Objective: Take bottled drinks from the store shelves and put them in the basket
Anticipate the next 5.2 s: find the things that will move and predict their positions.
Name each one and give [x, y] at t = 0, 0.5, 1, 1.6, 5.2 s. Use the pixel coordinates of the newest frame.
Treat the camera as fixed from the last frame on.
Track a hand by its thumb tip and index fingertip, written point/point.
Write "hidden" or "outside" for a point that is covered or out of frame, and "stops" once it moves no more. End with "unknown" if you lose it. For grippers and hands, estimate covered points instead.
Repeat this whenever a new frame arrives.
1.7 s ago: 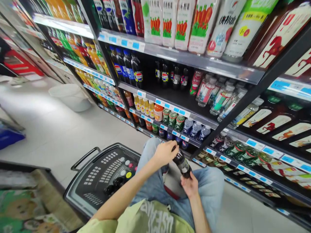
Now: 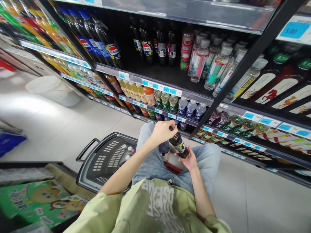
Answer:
small black Pepsi bottle with lime label: [178, 144] [179, 144] [179, 147] [173, 150] hidden
left hand: [174, 127]/[173, 130] [173, 126]/[173, 127] [173, 129]/[174, 132] [164, 134]/[164, 137] unknown
right hand: [187, 146]/[181, 143] [186, 155]/[188, 151] [186, 146]/[180, 147] [181, 155]/[182, 147] [171, 158]/[171, 156]

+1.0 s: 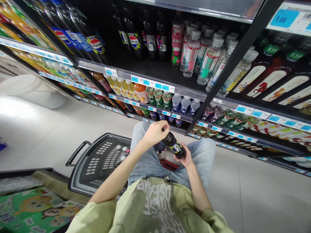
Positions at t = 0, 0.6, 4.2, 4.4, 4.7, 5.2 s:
small black Pepsi bottle with lime label: [174, 145] [168, 148] hidden hidden [105, 173] hidden
left hand: [166, 127]/[167, 130] [158, 133]/[158, 136] unknown
right hand: [181, 143]/[176, 144] [176, 153]/[177, 144] [167, 155]/[167, 154] [164, 156]/[165, 154] [163, 156]/[163, 154] [163, 152]/[163, 150]

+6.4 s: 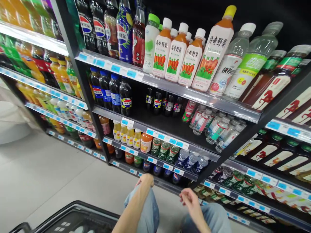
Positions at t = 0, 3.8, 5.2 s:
clear bottle with pink label and white cap: [202, 122] outside outside
left hand: [167, 175]/[162, 171] outside outside
right hand: [182, 193]/[182, 194] [228, 232]/[207, 232] [220, 225]/[207, 224]

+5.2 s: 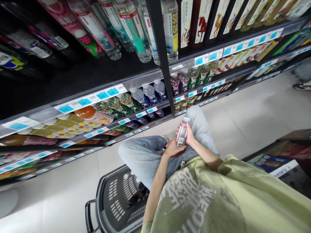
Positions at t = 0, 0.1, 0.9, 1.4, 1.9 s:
clear bottle with pink label and white cap: [182, 133] [182, 133] [181, 133] [183, 136] [171, 171]
left hand: [185, 147]/[182, 139] [185, 147]/[182, 139] [183, 144]/[179, 136] [183, 142]/[182, 142] [172, 171]/[168, 168]
right hand: [186, 120]/[179, 126] [186, 120]/[179, 125] [182, 123]/[179, 125] [180, 126]/[180, 125] [174, 177]/[162, 157]

